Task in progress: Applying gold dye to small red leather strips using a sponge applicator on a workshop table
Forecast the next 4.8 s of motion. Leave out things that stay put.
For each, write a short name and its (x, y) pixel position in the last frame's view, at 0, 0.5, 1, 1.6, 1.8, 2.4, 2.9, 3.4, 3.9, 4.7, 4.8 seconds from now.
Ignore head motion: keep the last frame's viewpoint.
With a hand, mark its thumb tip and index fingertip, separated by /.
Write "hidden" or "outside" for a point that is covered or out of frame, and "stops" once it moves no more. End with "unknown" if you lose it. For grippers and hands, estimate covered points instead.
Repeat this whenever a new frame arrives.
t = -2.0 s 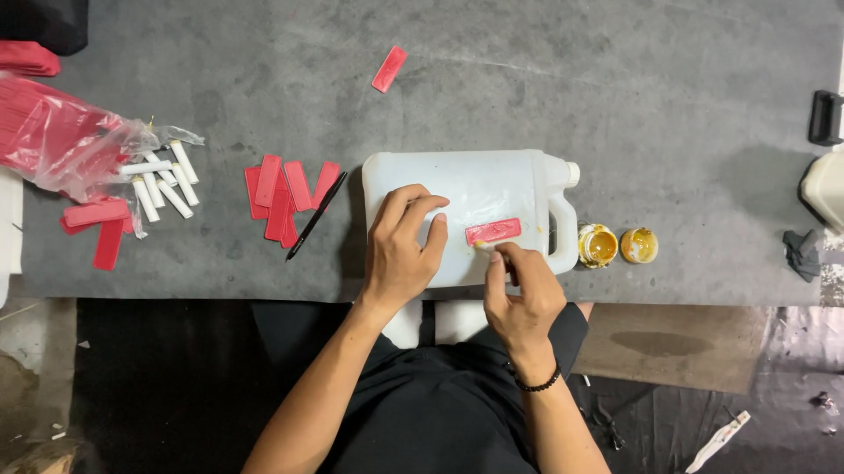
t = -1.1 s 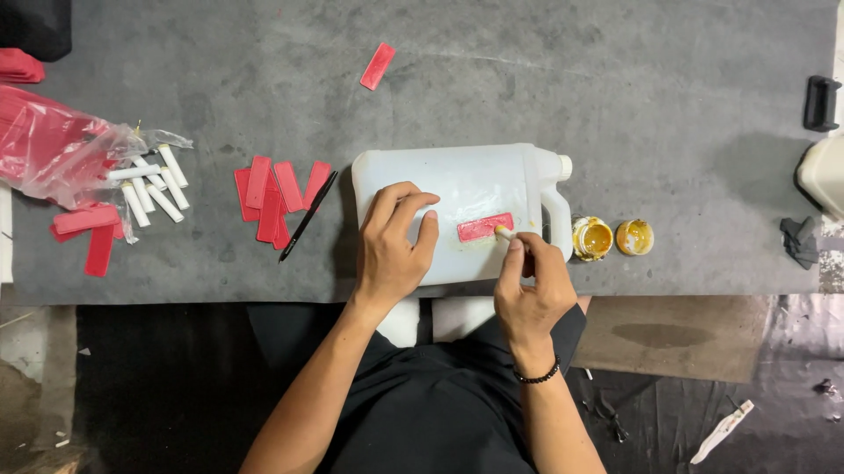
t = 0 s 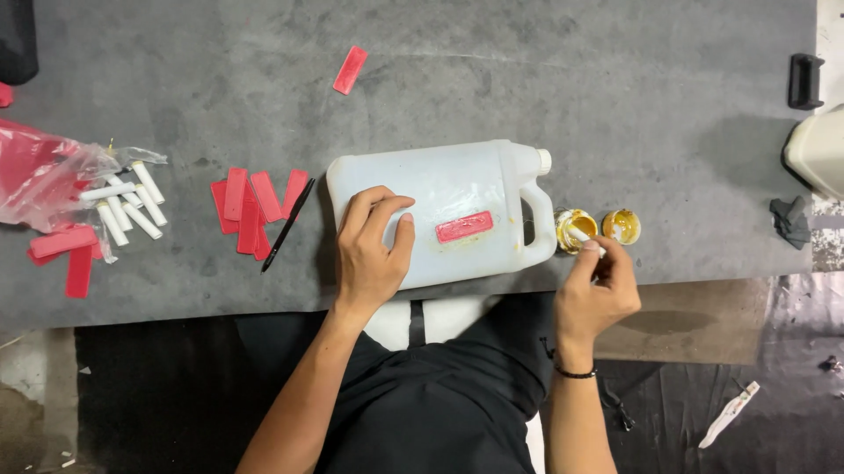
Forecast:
white sponge applicator stick: (587, 241) (598, 235) (611, 240) (616, 260) (699, 260) (502, 228) (494, 219) (482, 221) (503, 219) (495, 235) (489, 240)
right hand: (596, 244)/(597, 239) (604, 236)/(603, 233) (616, 241)/(619, 237) (626, 265)/(626, 257) (723, 270)/(717, 262) (512, 227)/(509, 222) (508, 219)/(503, 215) (490, 225)/(486, 220) (514, 222)/(510, 219) (507, 242)/(503, 239) (499, 246)/(494, 245)

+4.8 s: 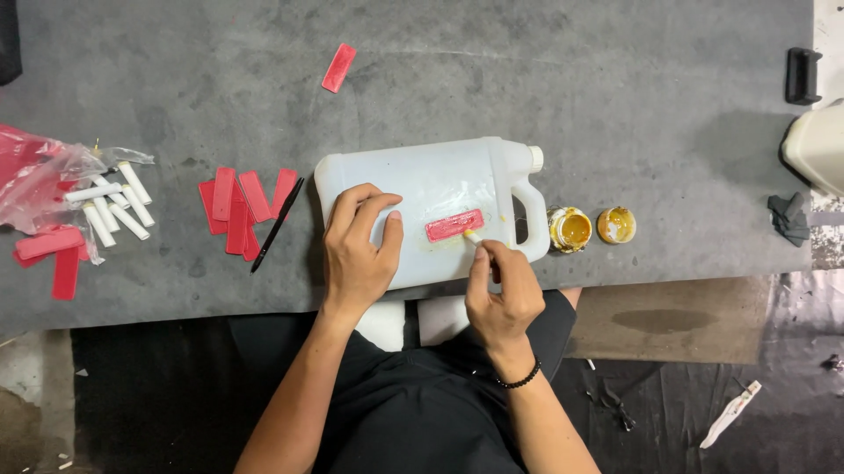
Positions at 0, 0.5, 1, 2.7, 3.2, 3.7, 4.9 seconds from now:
white sponge applicator stick: (476, 238) (491, 221) (454, 242) (452, 229) (436, 239) (463, 223) (488, 227)
left hand: (391, 209)/(397, 202) (390, 211)/(396, 202) (390, 210)/(396, 201) (387, 466)/(400, 473) unknown
right hand: (487, 244)/(482, 243) (503, 224)/(498, 221) (464, 245)/(461, 242) (465, 234)/(460, 233) (455, 237)/(448, 235) (476, 222)/(473, 219) (499, 232)/(494, 228)

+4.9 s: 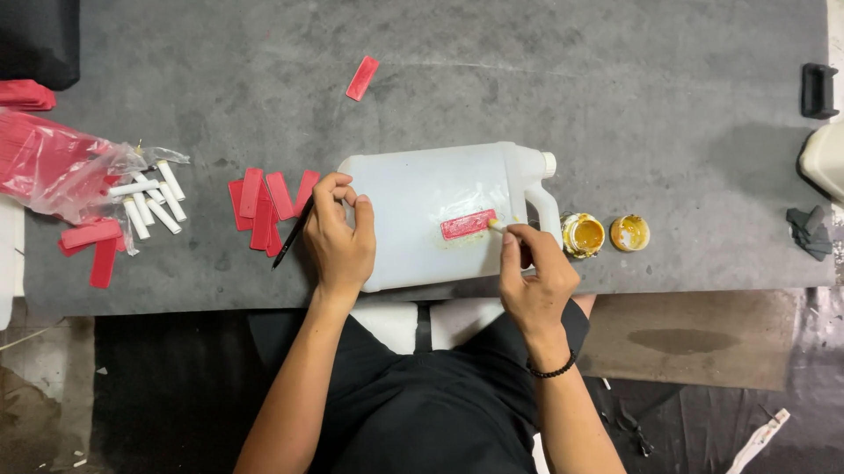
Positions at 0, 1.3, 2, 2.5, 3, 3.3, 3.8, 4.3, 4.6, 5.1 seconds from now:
white sponge applicator stick: (502, 228) (457, 245) (463, 226) (443, 257) (529, 226) (520, 224) (538, 225) (542, 227) (547, 226) (532, 213)
red leather strip: (468, 224) (468, 224) (468, 224) (468, 224) (468, 224) (469, 227) (475, 229) (475, 228) (477, 226) (329, 58)
left hand: (361, 201)/(350, 186) (351, 198)/(351, 182) (350, 197)/(350, 181) (348, 198)/(349, 184) (430, 257)/(438, 235) (431, 253)/(448, 251) (452, 248)/(455, 235) (447, 243)/(449, 223) (450, 237)/(443, 213) (315, 74)/(296, 66)
right hand: (512, 233)/(508, 229) (473, 246)/(468, 244) (472, 229)/(466, 227) (458, 257)/(454, 254) (551, 230)/(543, 221) (541, 225)/(532, 219) (558, 230)/(550, 220) (561, 235)/(555, 224) (566, 233)/(560, 222) (552, 218)/(547, 211)

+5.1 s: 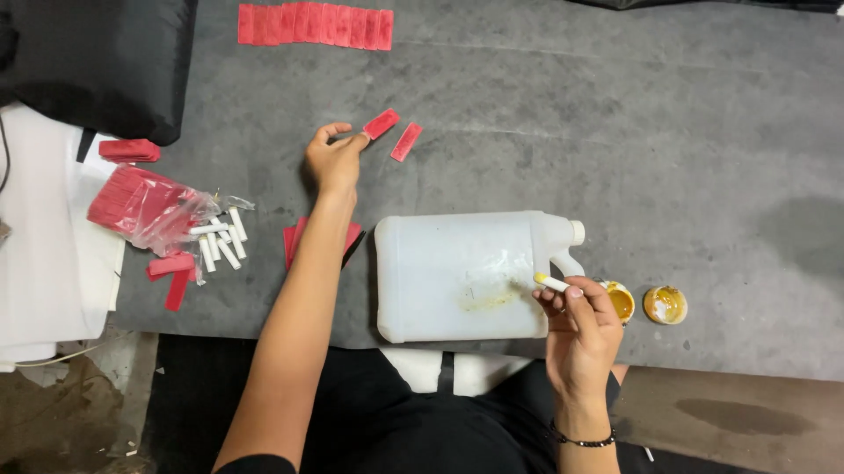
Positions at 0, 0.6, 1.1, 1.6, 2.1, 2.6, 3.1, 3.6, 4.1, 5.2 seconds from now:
white sponge applicator stick: (554, 283) (563, 288) (565, 309) (532, 318) (517, 331) (497, 324) (491, 322) (499, 319) (504, 322) (506, 326)
stack of red leather strips: (294, 242) (294, 242) (294, 242) (294, 242) (304, 242) (300, 244) (292, 241) (287, 243) (288, 234) (302, 221)
left hand: (366, 138)/(351, 131) (366, 150)/(368, 138) (352, 164)/(354, 146) (322, 253)/(287, 235) (323, 260)/(289, 236) (309, 260)/(298, 252) (290, 264)/(292, 261) (283, 265)/(278, 248) (278, 244)/(282, 233) (292, 231)/(296, 217)
right hand: (573, 290)/(569, 283) (583, 295)/(579, 288) (584, 318)/(580, 310) (551, 325)/(549, 317) (536, 336)/(534, 327) (515, 330)/(513, 324) (509, 329)/(507, 323) (517, 326)/(514, 319) (523, 328)/(521, 321) (525, 333)/(524, 325)

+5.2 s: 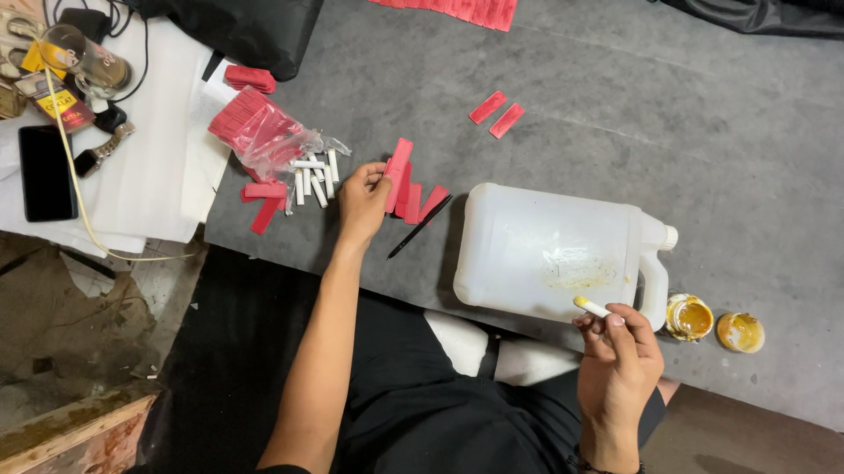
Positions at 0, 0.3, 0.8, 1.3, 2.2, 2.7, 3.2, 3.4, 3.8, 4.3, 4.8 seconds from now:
white sponge applicator stick: (592, 307) (592, 307) (589, 307) (591, 310) (580, 304) (567, 297) (626, 272) (608, 258) (578, 260) (660, 297) (669, 318)
stack of red leather strips: (398, 172) (402, 170) (413, 182) (422, 180) (416, 184) (410, 183) (558, 257) (565, 257) (556, 260) (558, 237) (552, 221)
left hand: (386, 181)/(391, 169) (392, 180)/(397, 170) (416, 193)/(397, 180) (417, 193)/(409, 181) (407, 194)/(413, 180) (400, 194)/(408, 179) (535, 259)/(556, 244) (546, 267)/(568, 245) (547, 262)/(569, 249) (546, 244)/(567, 236) (534, 233)/(555, 209)
right hand: (613, 316)/(611, 309) (613, 317)/(611, 310) (610, 316)/(610, 309) (612, 318)/(610, 311) (600, 312)/(598, 305) (589, 305)/(584, 299) (645, 285)/(644, 276) (623, 272)/(622, 264) (597, 272)/(593, 263) (677, 311)/(675, 298) (684, 333)/(683, 319)

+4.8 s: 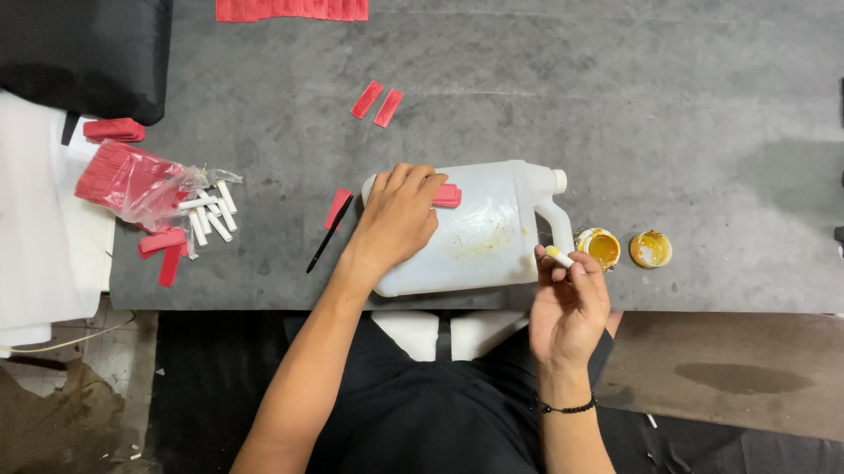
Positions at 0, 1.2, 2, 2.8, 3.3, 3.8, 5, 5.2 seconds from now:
white sponge applicator stick: (562, 258) (631, 273) (626, 251) (693, 272) (520, 249) (473, 244) (462, 248) (461, 248)
left hand: (429, 212)/(441, 184) (468, 246)/(465, 233) (452, 237)/(465, 233) (452, 241)/(459, 238) (444, 240)/(452, 240) (438, 238)/(446, 240) (428, 232)/(436, 234) (428, 232)/(436, 234)
right hand: (578, 268)/(574, 256) (637, 287)/(639, 276) (629, 247)/(633, 245) (704, 277)/(704, 268) (530, 251)/(534, 240) (480, 249)/(480, 243) stops

